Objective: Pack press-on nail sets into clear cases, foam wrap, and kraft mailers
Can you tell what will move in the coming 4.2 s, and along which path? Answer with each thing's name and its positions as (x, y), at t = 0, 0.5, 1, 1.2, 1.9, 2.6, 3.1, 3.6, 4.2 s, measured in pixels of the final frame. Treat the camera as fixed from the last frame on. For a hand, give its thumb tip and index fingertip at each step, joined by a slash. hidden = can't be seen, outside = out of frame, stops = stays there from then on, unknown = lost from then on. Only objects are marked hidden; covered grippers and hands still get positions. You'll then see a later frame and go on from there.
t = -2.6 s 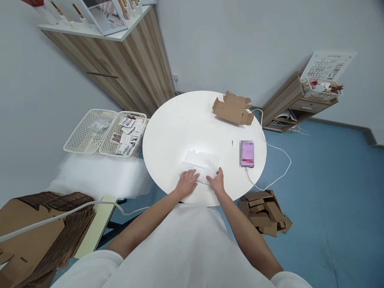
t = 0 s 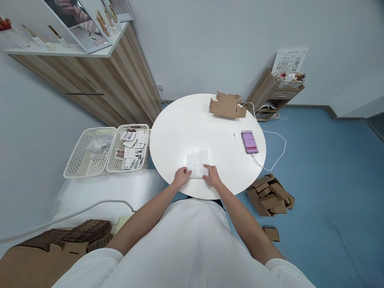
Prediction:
left hand: (190, 172)/(189, 175) (201, 175)/(202, 172) (200, 180)/(204, 174) (198, 174)/(203, 170) (201, 181)/(204, 169) (198, 173)/(197, 169) (199, 174)/(199, 169) (198, 171)/(199, 171) (192, 172)/(190, 171)
right hand: (204, 177)/(204, 166) (205, 174)/(203, 166) (205, 170)/(204, 167) (205, 169)/(204, 166) (204, 180)/(199, 169) (203, 169)/(204, 171) (205, 177)/(203, 172) (205, 175)/(202, 173) (212, 175)/(211, 168)

